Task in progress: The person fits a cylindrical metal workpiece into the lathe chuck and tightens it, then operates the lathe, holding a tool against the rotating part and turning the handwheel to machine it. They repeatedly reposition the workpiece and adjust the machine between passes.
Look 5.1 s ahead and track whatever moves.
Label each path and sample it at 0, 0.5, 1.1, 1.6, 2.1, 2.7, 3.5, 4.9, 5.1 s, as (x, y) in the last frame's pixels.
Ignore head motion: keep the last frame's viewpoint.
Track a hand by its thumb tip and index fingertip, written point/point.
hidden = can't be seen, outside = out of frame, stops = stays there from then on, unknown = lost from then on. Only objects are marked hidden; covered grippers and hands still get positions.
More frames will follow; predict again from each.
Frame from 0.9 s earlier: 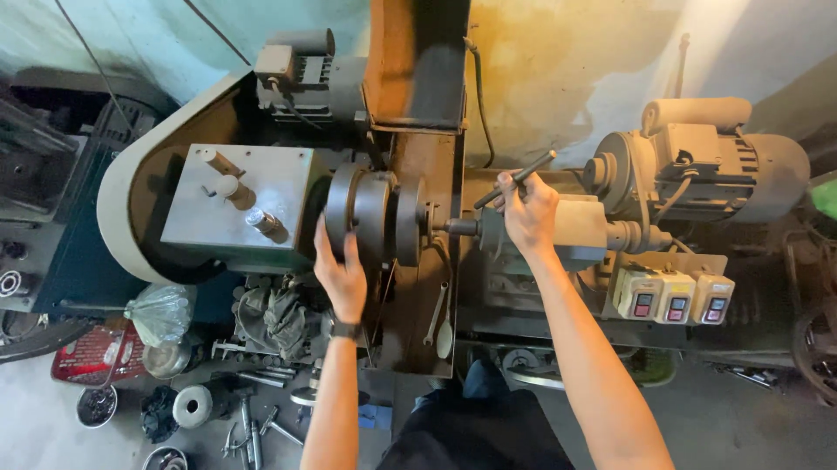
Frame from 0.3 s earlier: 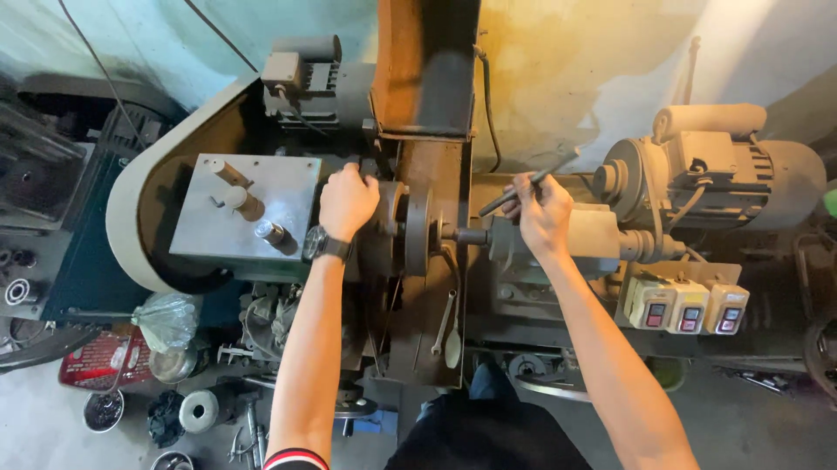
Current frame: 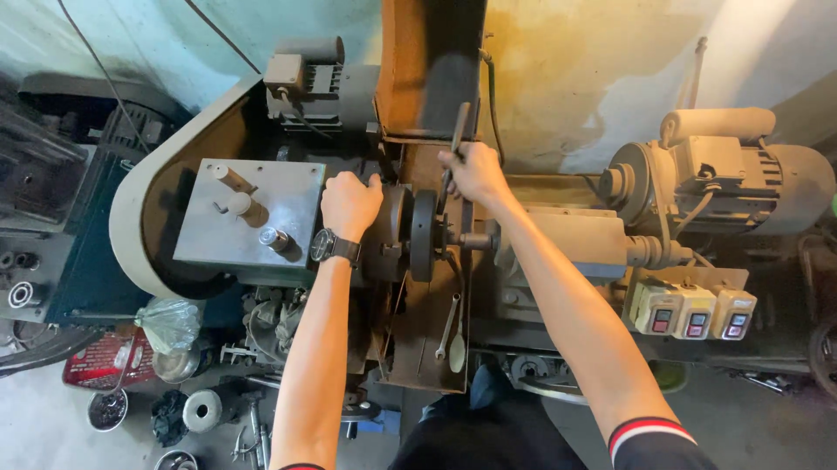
metal rod: (454, 148) (520, 154) (527, 192) (534, 196) (389, 382) (501, 271) (524, 193) (411, 340) (411, 340)
round steel lathe chuck: (383, 230) (382, 223) (378, 227) (367, 232) (354, 228) (354, 228) (375, 223) stops
small metal handwheel: (353, 415) (353, 415) (353, 415) (353, 415) (304, 409) (318, 406) (295, 402) stops
left hand: (378, 176)/(355, 190) (375, 176)/(353, 187) (370, 239)/(340, 217) (363, 267)/(335, 247) (310, 381)/(282, 395) (320, 366)/(288, 373) (363, 242)/(336, 223) (371, 178)/(348, 173) (371, 177)/(347, 172)
right hand: (444, 154)/(446, 165) (505, 155)/(503, 161) (514, 188)/(514, 194) (529, 187)/(526, 191) (385, 384)/(379, 381) (523, 250)/(513, 254) (512, 184)/(510, 191) (442, 341)/(425, 333) (448, 326)/(433, 310)

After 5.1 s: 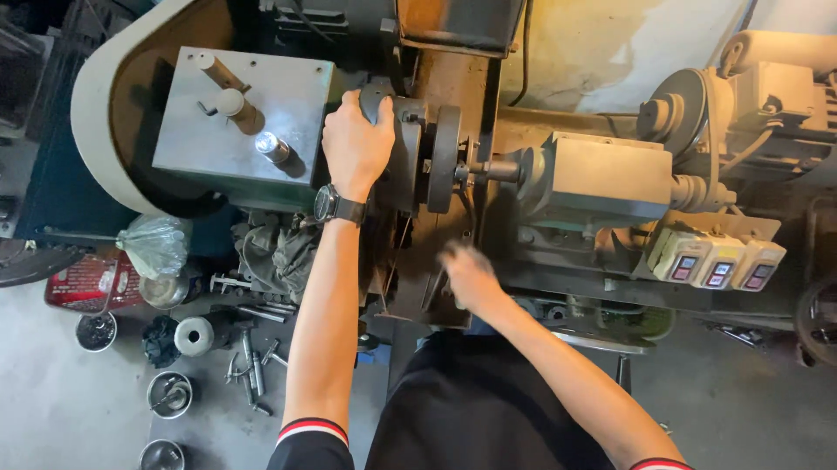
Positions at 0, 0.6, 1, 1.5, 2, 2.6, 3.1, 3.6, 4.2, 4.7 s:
small steel wrench: (459, 255) (458, 259) (472, 207) (469, 197) (472, 210) (460, 199) (476, 212) (482, 208) (481, 197) (476, 195)
left hand: (388, 98)/(358, 92) (389, 100)/(359, 92) (386, 105)/(357, 97) (388, 109)/(363, 104) (390, 109)/(362, 102) (379, 165)/(342, 135) (393, 113)/(365, 96) (392, 122)/(362, 101) (377, 152)/(337, 121) (390, 114)/(365, 100)
right hand: (458, 271)/(443, 255) (446, 267)/(449, 258) (476, 224)/(477, 210) (477, 196)/(475, 184) (480, 197)/(479, 196) (491, 191)/(490, 187) (490, 184)/(488, 183) (498, 189)/(498, 188) (488, 198)/(487, 194) (482, 191)/(480, 181)

